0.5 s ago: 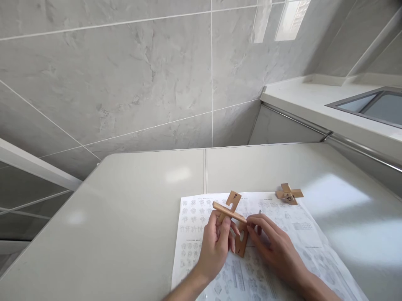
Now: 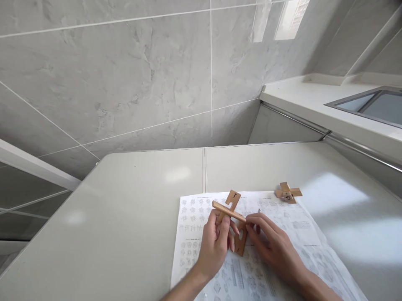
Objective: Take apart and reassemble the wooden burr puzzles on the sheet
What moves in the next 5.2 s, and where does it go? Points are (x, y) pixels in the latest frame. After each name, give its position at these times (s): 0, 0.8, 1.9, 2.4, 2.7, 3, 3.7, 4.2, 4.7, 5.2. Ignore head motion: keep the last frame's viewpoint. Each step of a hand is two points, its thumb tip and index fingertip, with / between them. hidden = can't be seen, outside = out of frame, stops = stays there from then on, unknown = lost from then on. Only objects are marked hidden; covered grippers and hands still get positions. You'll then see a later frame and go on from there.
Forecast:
cross-shaped wooden slat puzzle: (228, 210) (229, 210) (228, 211) (243, 221) (255, 234) (261, 236) (261, 236) (258, 234) (258, 233) (261, 233)
flat slotted wooden plank: (241, 239) (241, 239) (239, 237) (272, 207) (269, 227) (265, 237) (262, 235) (257, 235) (258, 237) (262, 236)
left hand: (230, 214)/(235, 220) (231, 215)/(235, 221) (229, 214)/(233, 223) (239, 225)/(245, 233) (246, 236)/(255, 241) (248, 239)/(255, 243) (248, 238)/(255, 241) (246, 235)/(254, 238) (247, 235)/(251, 239) (247, 235)/(249, 241)
right hand: (250, 227)/(245, 228) (250, 226)/(245, 229) (240, 247)/(234, 218) (269, 218)/(272, 191) (269, 243)/(266, 204) (266, 257)/(263, 214) (265, 257)/(261, 214) (261, 255)/(251, 215) (263, 256)/(251, 217) (268, 255)/(256, 216)

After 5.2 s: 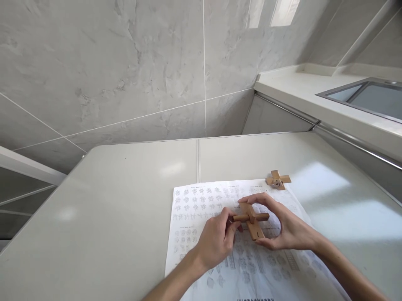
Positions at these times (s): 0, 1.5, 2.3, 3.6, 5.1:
cross-shaped wooden slat puzzle: (251, 218) (301, 200) (299, 201) (303, 198) (303, 198)
left hand: (238, 221)/(239, 227) (236, 223)/(241, 217) (237, 224)/(242, 218) (236, 218)/(238, 230) (235, 220)/(238, 230)
right hand: (257, 239)/(246, 203) (290, 204)/(304, 192) (283, 206)/(304, 184) (235, 201)/(232, 203) (234, 204)/(232, 204)

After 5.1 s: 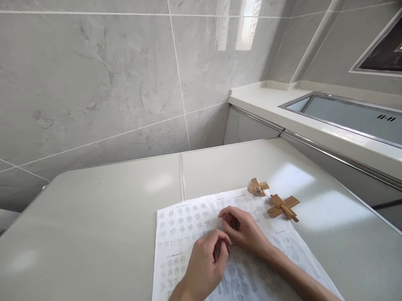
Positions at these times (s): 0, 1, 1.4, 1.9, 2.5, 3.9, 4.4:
small wooden block burr puzzle: (258, 187) (258, 187) (258, 187) (258, 187) (258, 187) (229, 236) (221, 242)
left hand: (225, 242)/(230, 252) (226, 241)/(230, 253) (225, 242)/(230, 253) (226, 239)/(231, 250) (227, 240)/(232, 250) (218, 256)/(233, 233) (223, 264)/(231, 236)
right hand: (224, 222)/(221, 222) (223, 219)/(225, 226) (224, 216)/(230, 224) (256, 185)/(254, 197) (259, 184)/(252, 188) (240, 249)/(253, 268) (232, 256)/(229, 276)

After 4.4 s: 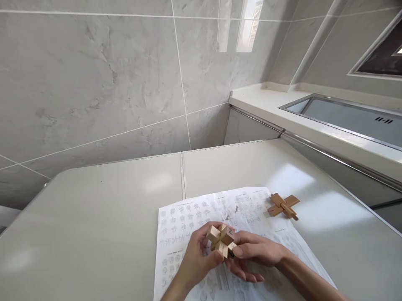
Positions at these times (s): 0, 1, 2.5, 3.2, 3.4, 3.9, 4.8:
small wooden block burr puzzle: (222, 240) (219, 243) (212, 233) (198, 221) (200, 221) (203, 223) (206, 224)
left hand: (225, 258)/(232, 232) (236, 262)/(222, 233) (227, 239)/(215, 230) (196, 218)/(209, 224) (197, 219)/(208, 225) (204, 222)/(210, 227) (210, 225)/(213, 230)
right hand: (233, 251)/(230, 271) (222, 254)/(233, 264) (223, 233)/(217, 222) (222, 233)/(227, 238) (222, 231)/(227, 237) (224, 229)/(229, 236) (226, 223)/(224, 227)

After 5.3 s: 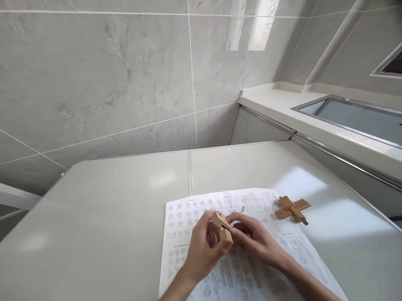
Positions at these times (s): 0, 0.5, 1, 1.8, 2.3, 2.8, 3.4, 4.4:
small wooden block burr puzzle: (220, 227) (218, 229) (222, 236) (221, 231) (198, 212) (176, 211) stops
darker notched wooden block: (230, 236) (230, 236) (230, 236) (224, 229) hidden hidden hidden hidden
pale notched wooden block: hidden (235, 210) (240, 216) (229, 225) hidden hidden hidden hidden
left hand: (234, 236)/(227, 227) (234, 242)/(222, 217) (232, 255)/(226, 224) (229, 246)/(227, 215) (208, 218)/(197, 198) (186, 213)/(174, 199) (188, 213)/(173, 196) (214, 240)/(210, 252)
right hand: (228, 227)/(225, 232) (239, 213)/(231, 213) (237, 216)/(249, 227) (230, 225)/(237, 239) (230, 224)/(226, 228) stops

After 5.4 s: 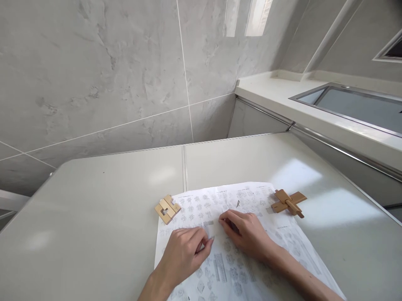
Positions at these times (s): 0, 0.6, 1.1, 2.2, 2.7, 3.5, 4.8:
cross-shaped wooden slat puzzle: (288, 201) (288, 201) (288, 201) (288, 201) (288, 201) (217, 234) (208, 243)
left hand: (208, 238)/(204, 251) (208, 238)/(204, 250) (207, 238)/(204, 250) (208, 236)/(203, 249) (207, 236)/(203, 250) (221, 278)/(203, 212) (226, 295)/(206, 221)
right hand: (224, 220)/(222, 226) (224, 220)/(222, 227) (224, 220)/(223, 227) (226, 222)/(225, 229) (258, 214)/(257, 229) (226, 240)/(245, 251) (218, 238)/(229, 260)

